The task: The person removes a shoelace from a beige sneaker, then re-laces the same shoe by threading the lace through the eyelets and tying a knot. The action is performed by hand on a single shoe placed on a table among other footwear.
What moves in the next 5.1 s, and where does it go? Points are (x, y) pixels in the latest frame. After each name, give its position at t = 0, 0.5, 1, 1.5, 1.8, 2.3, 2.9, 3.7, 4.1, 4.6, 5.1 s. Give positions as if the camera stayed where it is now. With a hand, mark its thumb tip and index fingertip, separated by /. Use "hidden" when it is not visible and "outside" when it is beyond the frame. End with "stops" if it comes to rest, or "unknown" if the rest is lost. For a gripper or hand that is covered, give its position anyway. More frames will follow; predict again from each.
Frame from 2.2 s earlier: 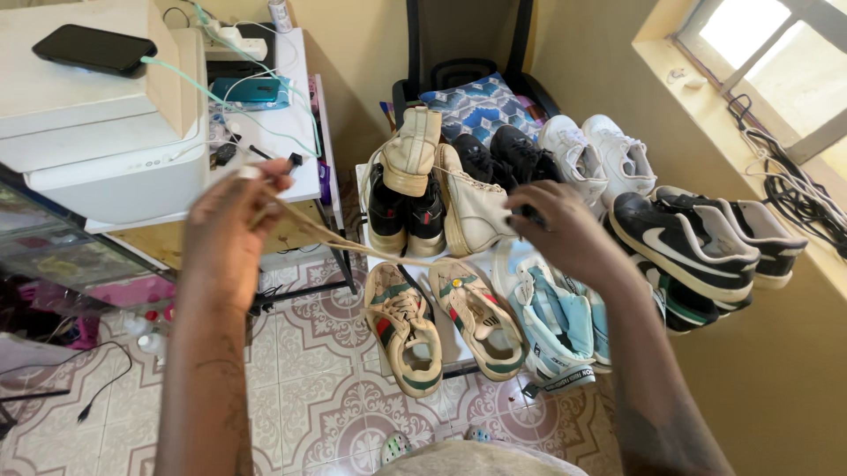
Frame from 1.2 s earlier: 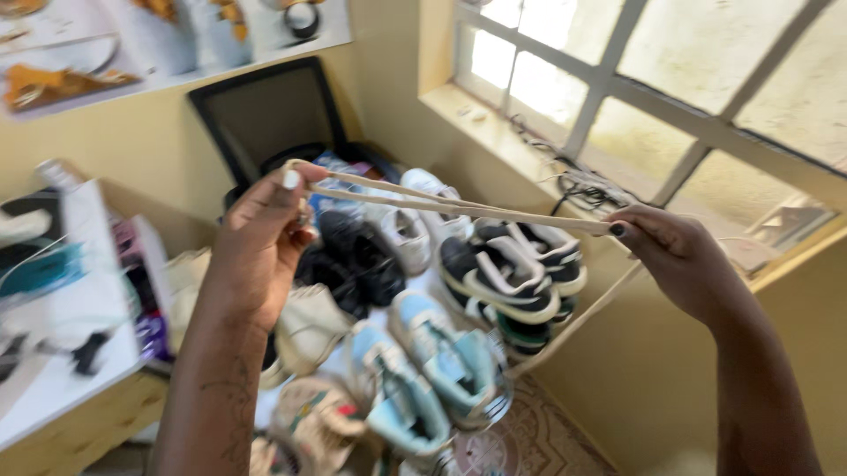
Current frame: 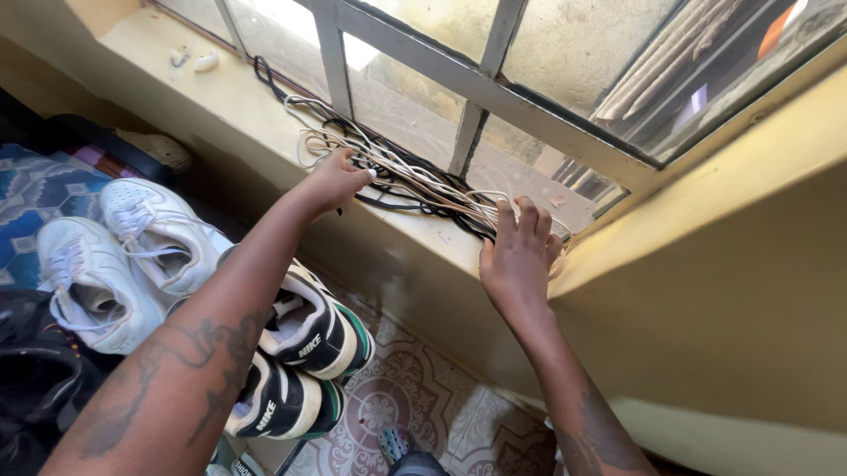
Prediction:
beige shoelace: (443, 194) (783, 182) stops
beige shoelace: (320, 359) (320, 359) (320, 359) (388, 288) (397, 295) (394, 315) (385, 324) (383, 328) (366, 333) (396, 323) (379, 330)
beige sneaker with green and red stripes: (320, 382) (320, 382) (320, 382) (392, 301) (399, 312) (397, 331) (389, 346) (387, 343) (383, 352) (394, 339) (388, 339)
left hand: (372, 176)/(353, 149) (370, 208)/(358, 166) (296, 295)/(299, 277) (382, 322)/(370, 306) (373, 321)/(365, 311) (372, 341)/(367, 317) (384, 338)/(384, 335) (373, 342)/(369, 341) stops
right hand: (488, 248)/(503, 203) (481, 251)/(500, 193) (421, 309)/(416, 261) (411, 302)/(407, 287) (417, 311)/(419, 286) (409, 331)/(407, 313) (410, 336)/(407, 322) (409, 329)/(405, 322) (393, 348)/(388, 331) (421, 314)/(414, 308) (398, 354)/(392, 331)

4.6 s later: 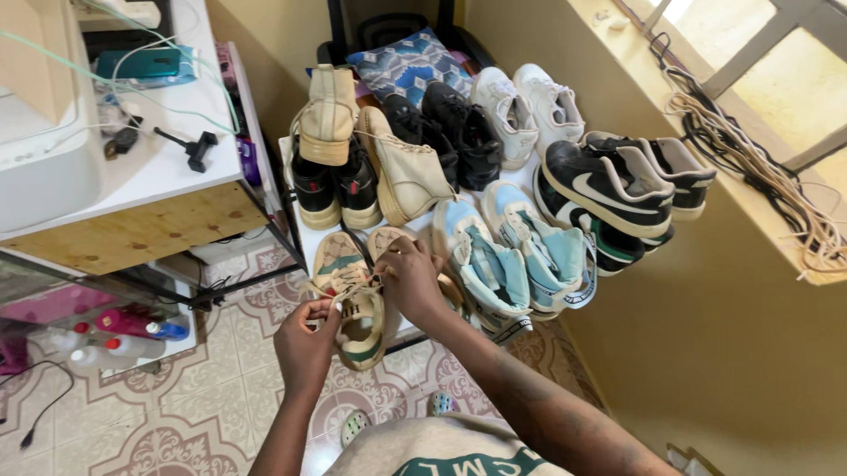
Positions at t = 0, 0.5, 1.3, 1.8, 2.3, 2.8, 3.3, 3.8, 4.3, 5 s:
beige shoelace: (353, 286) (333, 294) (349, 292) (361, 266) (363, 295) (367, 298) (362, 291) (358, 296) (362, 290) (358, 286)
left hand: (335, 309)/(332, 307) (338, 311)/(333, 309) (343, 311)/(337, 308) (343, 310)/(340, 310) (341, 313)/(336, 307) (362, 311)/(357, 297) (351, 313)/(359, 302) (355, 305)/(350, 299) (362, 305)/(364, 300) (358, 302)/(358, 289)
right hand: (384, 281)/(377, 276) (362, 321)/(355, 299) (369, 300)/(357, 290) (423, 187)/(421, 172) (394, 284)/(386, 280) (378, 301)/(383, 296) (379, 293)/(386, 296) (374, 293)/(382, 291) (375, 295)/(382, 291) (371, 300)/(381, 294)

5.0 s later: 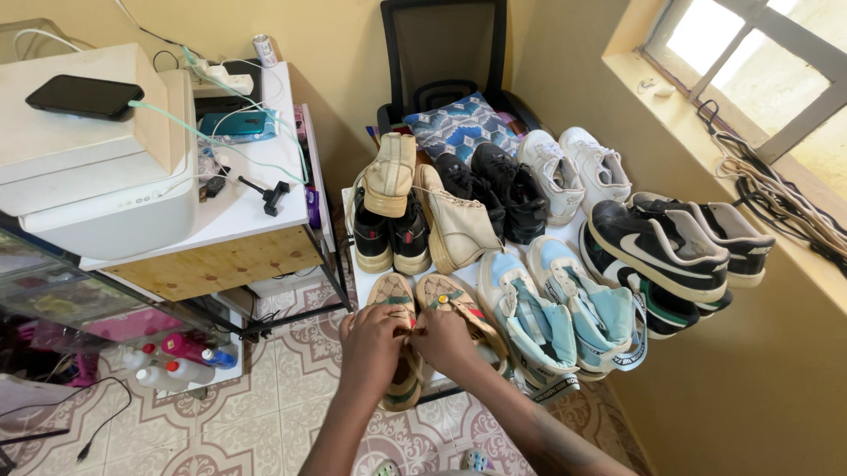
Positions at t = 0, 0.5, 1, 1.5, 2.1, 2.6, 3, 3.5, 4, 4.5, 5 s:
beige shoelace: (402, 321) (399, 322) (372, 336) (394, 323) (396, 324) (384, 340) (389, 339) (415, 319) (395, 334) (400, 350) (405, 339)
left hand: (402, 337)/(402, 325) (393, 348)/(398, 344) (327, 347)/(335, 347) (384, 341)/(378, 326) (401, 341)/(413, 335) (384, 365)/(370, 346) (387, 362)/(375, 332) (388, 354)/(377, 338) (387, 357)/(383, 344) stops
right hand: (414, 336)/(424, 332) (419, 332)/(422, 331) (423, 329)/(430, 326) (422, 330)/(423, 331) (417, 336)/(419, 320) (406, 346)/(383, 323) (401, 347)/(394, 336) (480, 238)/(465, 284) (410, 319)/(395, 314) (402, 335)/(397, 334) (406, 318)/(401, 295)

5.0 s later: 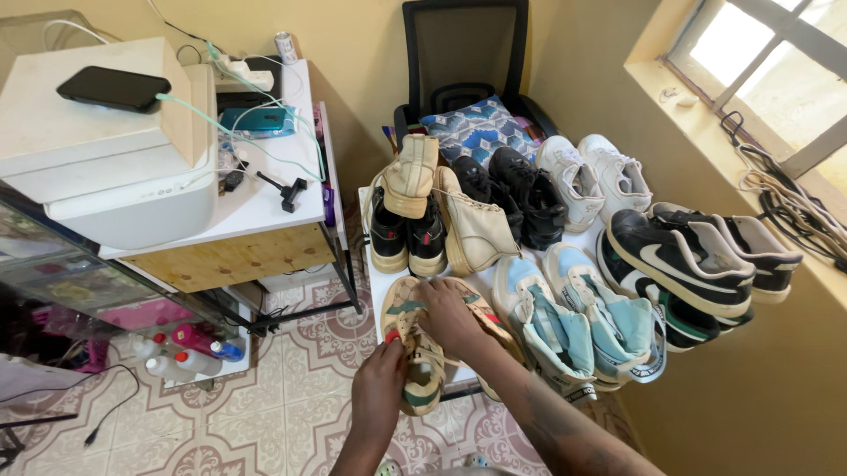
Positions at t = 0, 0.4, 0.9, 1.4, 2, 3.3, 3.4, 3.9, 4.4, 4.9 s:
beige shoelace: (418, 340) (416, 329) (413, 336) (412, 334) (420, 319) (410, 330) (410, 327) (414, 321) stops
left hand: (403, 362)/(398, 348) (403, 360)/(397, 354) (403, 359)/(397, 350) (401, 360)/(396, 352) (401, 355)/(395, 342) (405, 351)/(396, 343) (406, 349)/(398, 342) (392, 339)/(383, 345) (401, 348)/(390, 344) (401, 351)/(393, 338)
right hand: (420, 319)/(416, 295) (442, 310)/(429, 299) (436, 312)/(422, 313) (423, 326)/(409, 315) (464, 288)/(463, 282) (422, 319)/(425, 298) (418, 337)/(423, 315) (437, 328)/(443, 313) (423, 329)/(427, 324) (415, 326)/(418, 329)

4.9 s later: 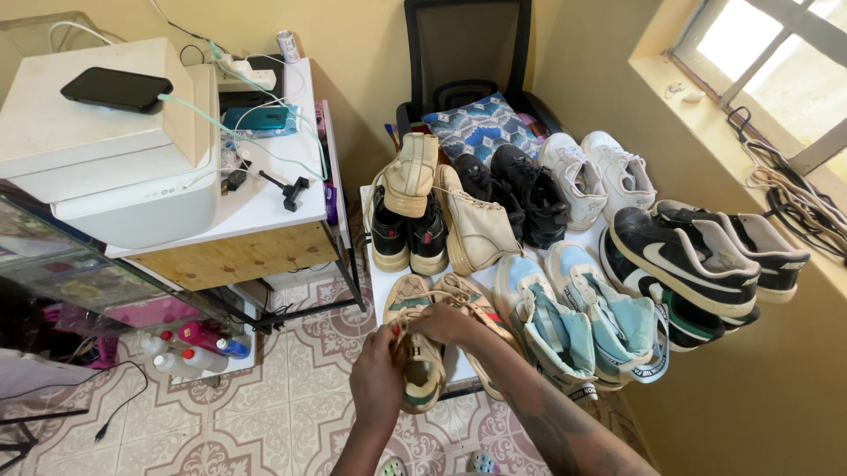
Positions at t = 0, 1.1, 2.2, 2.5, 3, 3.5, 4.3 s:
beige shoelace: (412, 316) (414, 320) (419, 319) (424, 310) (423, 303) (413, 307) (421, 308)
right hand: (414, 324)/(417, 327) (423, 322)/(429, 324) (432, 317)/(436, 318) (444, 248)/(441, 258) (433, 305)/(432, 303) (448, 300)/(442, 288) (444, 314)/(442, 309)

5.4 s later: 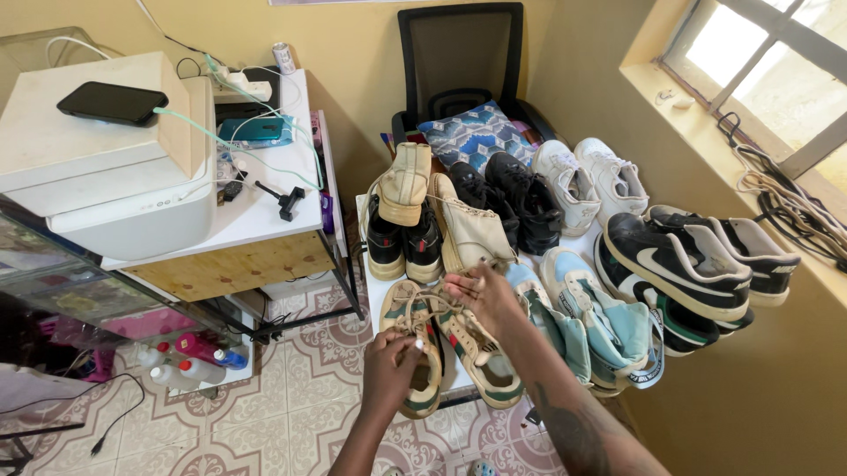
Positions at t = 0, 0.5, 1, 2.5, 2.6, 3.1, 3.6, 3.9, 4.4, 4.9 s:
beige shoelace: (421, 311) (415, 316) (402, 331) (402, 329) (405, 328) (426, 325) (400, 330) (408, 325) (398, 336) (409, 328)
left hand: (422, 349)/(416, 344) (395, 343)/(397, 336) (396, 346)/(391, 335) stops
right hand: (470, 271)/(459, 278) (429, 335)/(433, 308) (416, 341)/(400, 306) (426, 321)/(420, 312) (426, 317)/(425, 309) (459, 310)/(448, 314) (418, 337)/(410, 326) (418, 321)/(420, 318) (413, 326)/(399, 326) (420, 302)/(413, 303)

